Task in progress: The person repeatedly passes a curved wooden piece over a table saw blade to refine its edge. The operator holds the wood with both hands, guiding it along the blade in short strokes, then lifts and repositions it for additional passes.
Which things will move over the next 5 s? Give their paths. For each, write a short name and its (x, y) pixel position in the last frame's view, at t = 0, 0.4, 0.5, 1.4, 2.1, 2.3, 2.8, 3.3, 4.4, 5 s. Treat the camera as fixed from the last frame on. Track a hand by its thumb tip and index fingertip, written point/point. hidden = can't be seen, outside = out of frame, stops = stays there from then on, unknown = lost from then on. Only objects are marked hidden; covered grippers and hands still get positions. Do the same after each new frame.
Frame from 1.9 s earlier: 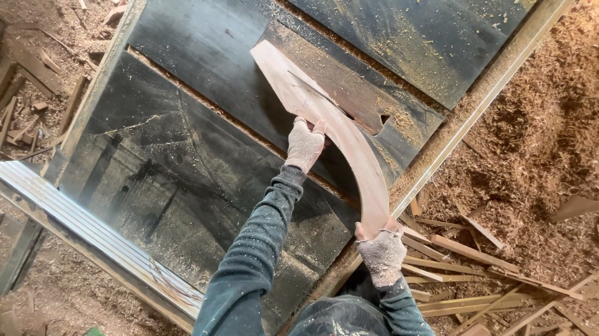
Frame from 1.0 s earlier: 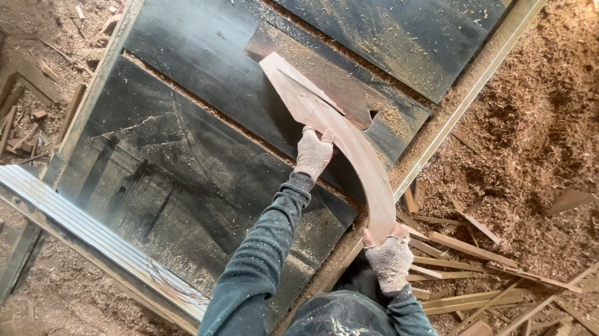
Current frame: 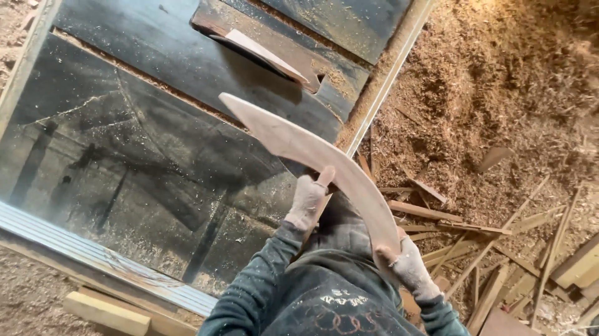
curved wooden piece: (335, 163) (375, 157) (384, 142) (283, 19) (503, 183) (310, 160) (261, 131) (237, 87) (231, 59) (231, 58)
long wooden offcut: (266, 55) (266, 55) (272, 41) (282, 36) (412, 111) stops
left hand: (332, 169)/(323, 188) (372, 157)/(371, 164) (381, 150)/(379, 154) (272, 234)/(272, 215) (302, 236)/(307, 232) (304, 226)/(306, 226) (212, 156)/(219, 162) (200, 78)/(201, 87) (183, 43)/(186, 54) (189, 42)/(189, 55)
right hand: (377, 251)/(387, 231) (396, 241)/(402, 235) (395, 231)/(406, 226) (382, 66)/(366, 4) (540, 325)/(583, 277) (376, 247)/(389, 221) (302, 210)/(326, 172) (281, 162)/(307, 137) (264, 129)/(290, 106) (262, 130)/(287, 113)

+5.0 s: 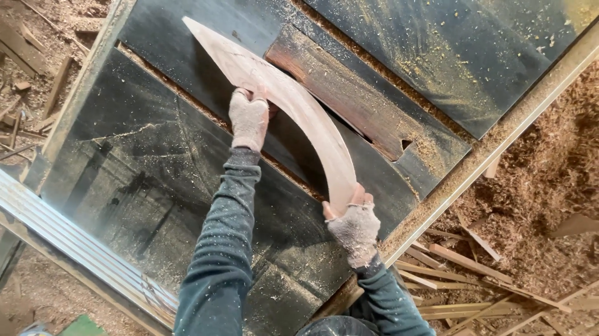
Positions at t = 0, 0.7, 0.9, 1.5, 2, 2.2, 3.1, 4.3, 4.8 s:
curved wooden piece: (304, 112) (297, 108) (296, 107) (300, 111) (314, 124) (319, 127) (322, 131) (354, 163) (364, 173)
left hand: (260, 86)/(257, 98) (258, 83)/(254, 94) (254, 81)/(251, 93) (261, 84)/(257, 97) (277, 96)/(273, 109) (281, 99)/(274, 113) (287, 106)/(282, 118) (331, 145)/(321, 156) (343, 156)/(333, 166)
right hand: (325, 204)/(357, 185) (316, 204)/(349, 185) (314, 205)/(348, 185) (314, 210)/(348, 191) (325, 220)/(359, 205) (327, 222)/(361, 209) (328, 220)/(364, 206) (356, 253)/(391, 246) (364, 264)/(400, 259)

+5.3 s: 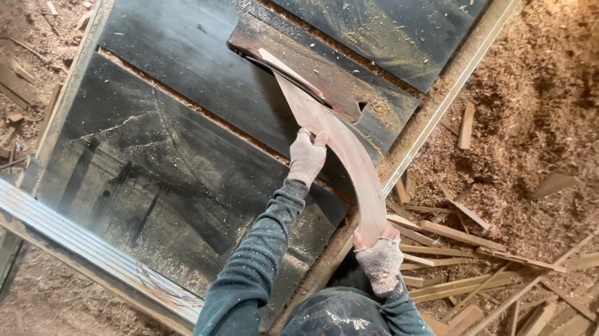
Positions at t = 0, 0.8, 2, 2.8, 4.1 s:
curved wooden piece: (348, 149) (337, 104) (553, 255) (281, 147) (277, 97)
left hand: (324, 135)/(317, 144) (324, 289)/(318, 247) (308, 271)/(311, 270) (237, 138)/(239, 143) (227, 69)/(229, 80)
right hand: (357, 234)/(389, 226) (449, 163)/(479, 148) outside (317, 229)/(339, 198) (294, 179)/(318, 146)

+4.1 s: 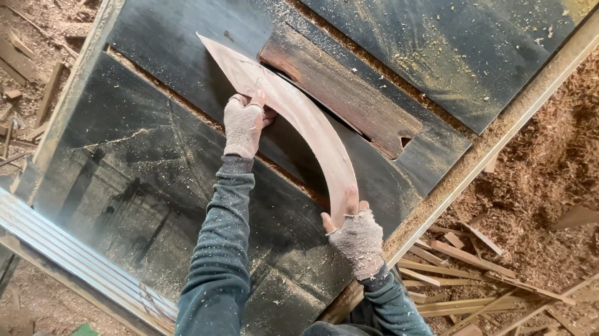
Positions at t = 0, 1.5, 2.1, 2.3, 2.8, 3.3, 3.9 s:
curved wooden piece: (313, 126) (313, 128) (329, 141) (330, 142) (316, 134) (320, 137) (334, 149)
left hand: (258, 91)/(259, 102) (261, 87)/(257, 101) (288, 102)/(280, 120) (289, 102)/(281, 120) (272, 94)/(268, 106) (276, 96)/(269, 108) (295, 112)/(288, 125)
right hand: (323, 218)/(353, 185) (318, 219)/(347, 192) (328, 235)/(361, 213) (325, 238)/(363, 212) (321, 226)/(343, 194) (321, 223)/(347, 193) (331, 239)/(359, 215)

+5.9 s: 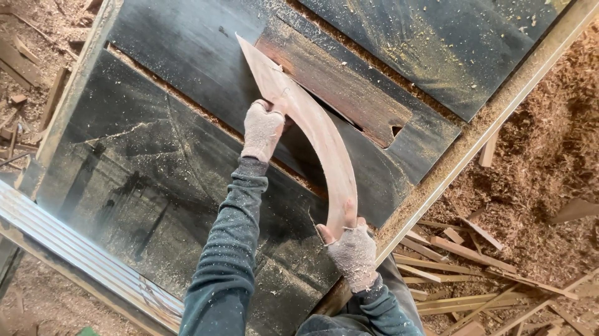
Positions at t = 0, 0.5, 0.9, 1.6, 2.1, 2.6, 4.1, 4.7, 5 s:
curved wooden piece: (325, 138) (311, 128) (327, 140) (318, 138) (331, 147) (339, 155) (322, 149) (321, 148) (325, 153)
left hand: (284, 99)/(276, 113) (263, 85)/(264, 95) (285, 100)/(281, 113) (276, 95)/(268, 110) (292, 108)/(285, 123) (303, 117)/(297, 128) (278, 97)/(273, 109) (280, 99)/(276, 111) (285, 103)/(279, 117)
right hand: (319, 228)/(353, 199) (308, 212)/(331, 183) (322, 227)/(348, 197) (311, 223)/(337, 195) (321, 236)/(351, 208) (327, 243)/(355, 215) (315, 213)/(336, 182) (313, 213)/(337, 185) (315, 221)/(339, 193)

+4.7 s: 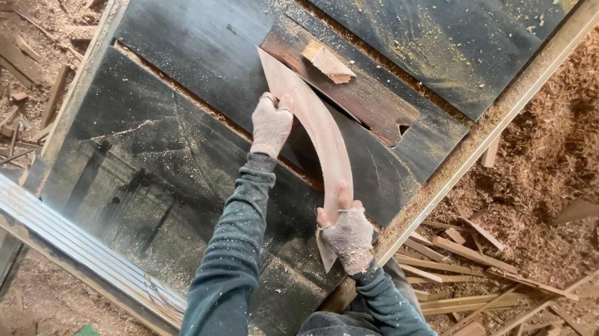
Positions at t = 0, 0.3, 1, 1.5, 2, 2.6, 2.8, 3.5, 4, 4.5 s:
curved wooden piece: (328, 146) (334, 150) (333, 158) (345, 165) (333, 159) (344, 169) (347, 171) (310, 202) (413, 93) outside
small jagged wood chunk: (328, 62) (328, 62) (328, 62) (328, 62) (328, 62) (328, 62) (328, 62) (328, 62) (336, 75) (457, 177)
left hand: (289, 97)/(285, 109) (294, 101)/(287, 114) (296, 107)/(289, 119) (312, 119)/(305, 131) (299, 108)/(290, 121) (311, 121)/(303, 132) (314, 124)/(306, 134) (318, 204)/(317, 227) (375, 298)/(374, 274) (386, 324)/(379, 302)
right hand: (320, 211)/(344, 183) (322, 219)/(346, 190) (318, 224)/(345, 195) (328, 234)/(355, 210) (316, 225)/(342, 198) (323, 236)/(352, 212) (326, 239)/(357, 215) (340, 281)/(377, 253) (493, 166)/(514, 86) outside

